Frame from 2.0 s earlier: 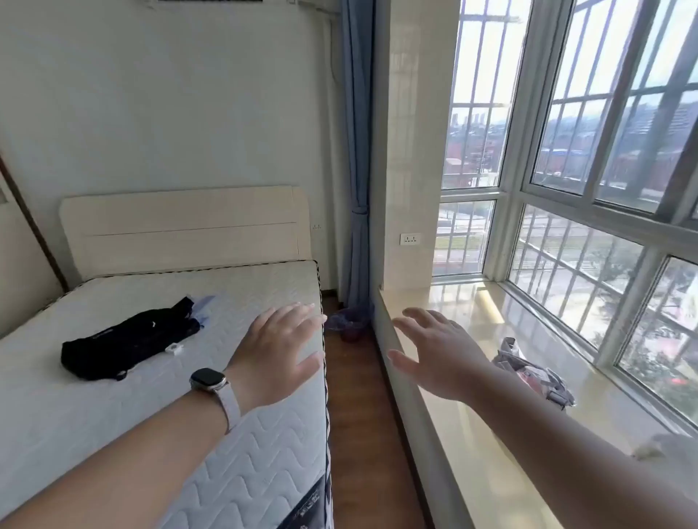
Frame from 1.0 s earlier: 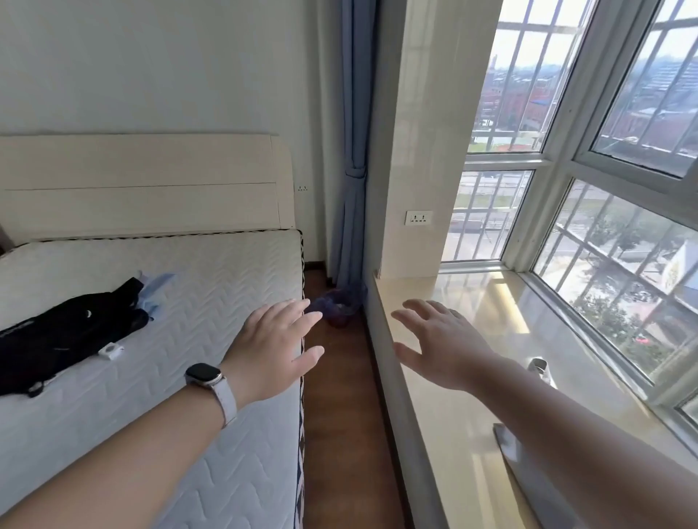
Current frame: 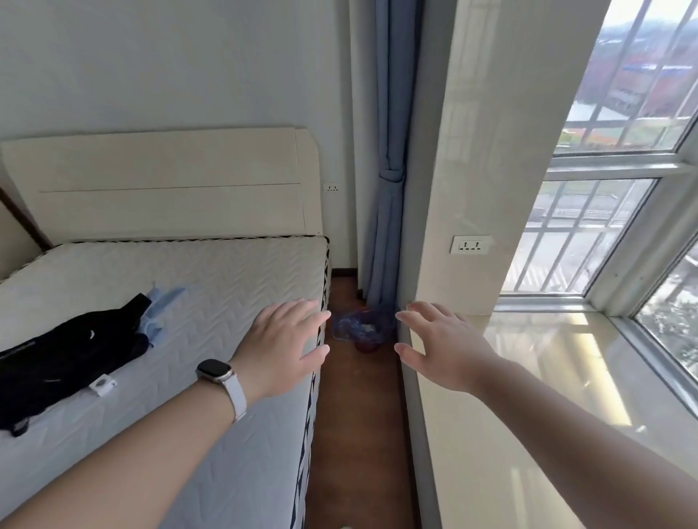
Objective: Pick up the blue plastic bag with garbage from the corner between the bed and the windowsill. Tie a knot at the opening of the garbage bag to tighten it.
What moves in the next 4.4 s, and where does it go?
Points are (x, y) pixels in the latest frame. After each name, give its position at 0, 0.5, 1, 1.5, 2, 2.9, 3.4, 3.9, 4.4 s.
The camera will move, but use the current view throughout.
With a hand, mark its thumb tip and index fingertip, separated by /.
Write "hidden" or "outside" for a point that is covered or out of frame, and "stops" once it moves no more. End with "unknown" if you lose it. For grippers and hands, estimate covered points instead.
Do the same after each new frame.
left hand: (323, 348)/(322, 318) (305, 258)/(311, 248) (323, 239)/(326, 231) (336, 218)/(336, 211) (330, 216)/(331, 215) (345, 272)/(346, 270) (353, 305)/(351, 300) (351, 321)/(348, 315) (350, 319)/(347, 321)
right hand: (396, 343)/(396, 312) (355, 255)/(359, 240) (362, 235)/(365, 226) (364, 216)/(365, 210) (356, 222)/(358, 219) (366, 269)/(369, 267) (375, 299)/(378, 294) (381, 310)/(383, 303) (382, 308)/(385, 308)

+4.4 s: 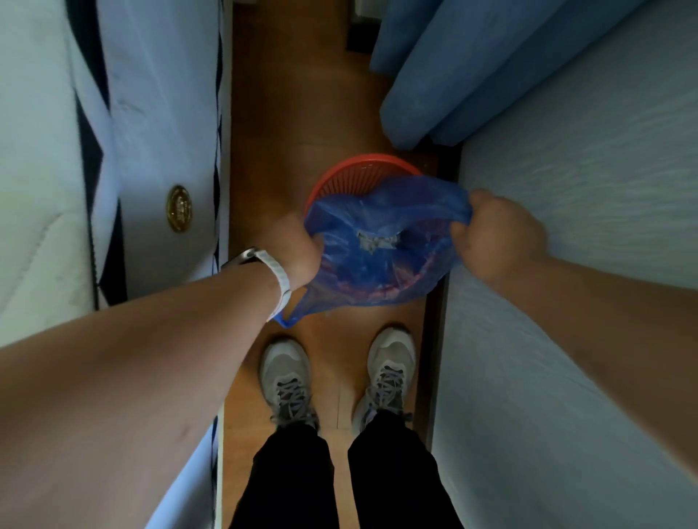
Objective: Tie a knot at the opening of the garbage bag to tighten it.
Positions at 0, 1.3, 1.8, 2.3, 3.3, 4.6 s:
left hand: (320, 235)/(306, 230) (307, 166)/(317, 155) unknown
right hand: (457, 215)/(466, 210) (503, 169)/(498, 189) unknown

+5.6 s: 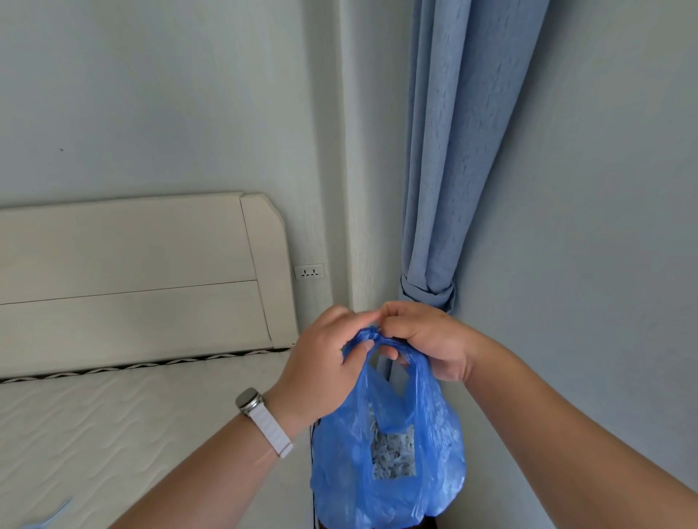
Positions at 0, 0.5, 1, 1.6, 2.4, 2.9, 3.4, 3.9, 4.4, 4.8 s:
blue plastic garbage bag: (385, 442) (377, 425) (351, 405) (374, 410) (362, 400) (369, 402) (364, 397) (366, 412) (344, 364) (343, 373)
left hand: (368, 337)/(378, 310) (354, 326)/(354, 342) (348, 325)/(358, 333) (349, 323)/(361, 333) (329, 310)/(344, 302) (346, 324)/(352, 311) (351, 316)/(346, 322) (331, 316)/(339, 318) (261, 316)/(271, 318) (242, 335)/(251, 339)
right hand: (380, 336)/(377, 332) (400, 328)/(393, 334) (361, 332)/(349, 311) (361, 328)/(348, 319) (358, 314)/(356, 320) (363, 321)/(361, 327) (367, 319)/(366, 324) (359, 323)/(354, 328) (392, 302)/(391, 307) (421, 313)/(421, 318)

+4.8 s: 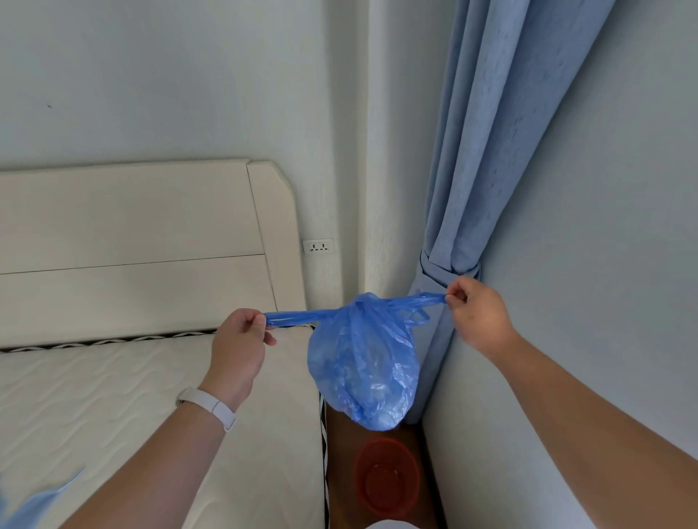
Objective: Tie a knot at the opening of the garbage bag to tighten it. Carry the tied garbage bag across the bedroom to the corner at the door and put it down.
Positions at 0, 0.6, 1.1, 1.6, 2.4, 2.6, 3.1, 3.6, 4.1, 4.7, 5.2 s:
blue plastic garbage bag: (365, 360) (368, 357) (356, 386) (367, 368) (386, 371) (370, 391) (299, 415) (273, 510) outside hidden hidden
left hand: (256, 317)/(267, 321) (327, 276)/(334, 281) (363, 296)/(368, 295) (384, 293)/(389, 292) (351, 280)/(358, 278) (354, 287)/(359, 288) (294, 307)/(301, 305) (228, 395)/(237, 390) outside unknown
right hand: (450, 297)/(450, 302) (396, 280)/(393, 283) (368, 290)/(363, 285) (367, 369)/(380, 296) (390, 328)/(398, 326) (374, 345)/(378, 324) (317, 382)/(307, 344) (278, 448)/(266, 401) outside unknown

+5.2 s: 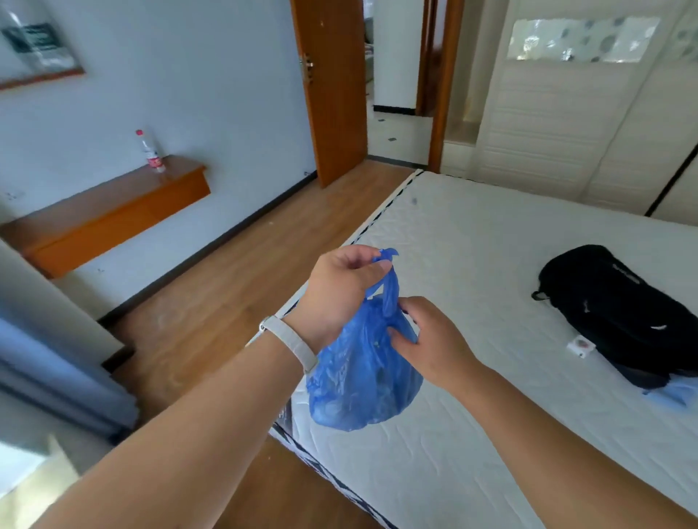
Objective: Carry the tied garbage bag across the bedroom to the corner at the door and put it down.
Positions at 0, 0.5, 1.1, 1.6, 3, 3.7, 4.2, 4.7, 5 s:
blue plastic garbage bag: (362, 362) (282, 314) (167, 314) (52, 296) (76, 194) (117, 150) (170, 139) (212, 129) (228, 121)
left hand: (388, 263)/(387, 267) (272, 231)/(272, 233) (141, 239)/(140, 237) (38, 225)/(34, 224) (74, 150)/(79, 149) (123, 111)/(121, 109) (180, 109)/(178, 107) (221, 103)/(221, 102) (239, 98)/(238, 95)
right hand: (390, 330)/(385, 308) (296, 289)/(289, 276) (185, 288)/(177, 278) (94, 275)/(87, 264) (97, 186)/(100, 182) (139, 149)/(146, 143) (190, 143)/(194, 138) (228, 132)/(232, 128) (242, 125)/(246, 122)

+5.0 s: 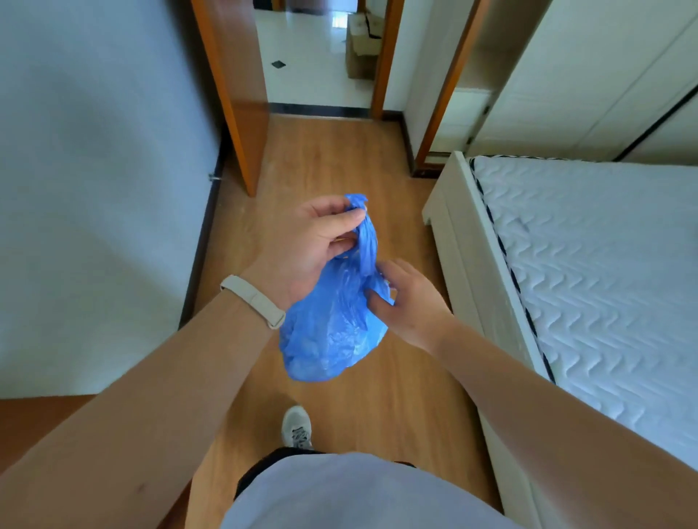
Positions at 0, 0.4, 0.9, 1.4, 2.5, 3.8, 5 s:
blue plastic garbage bag: (333, 313) (307, 214) (320, 135) (323, 66) outside outside (399, 33)
left hand: (364, 217)/(370, 214) (335, 125)/(337, 119) (345, 64)/(348, 60) outside outside outside (411, 21)/(413, 20)
right hand: (368, 294)/(364, 272) (343, 208)/(345, 187) (345, 140)/(345, 125) (345, 69)/(343, 57) (365, 7)/(369, 3) outside (403, 41)/(405, 45)

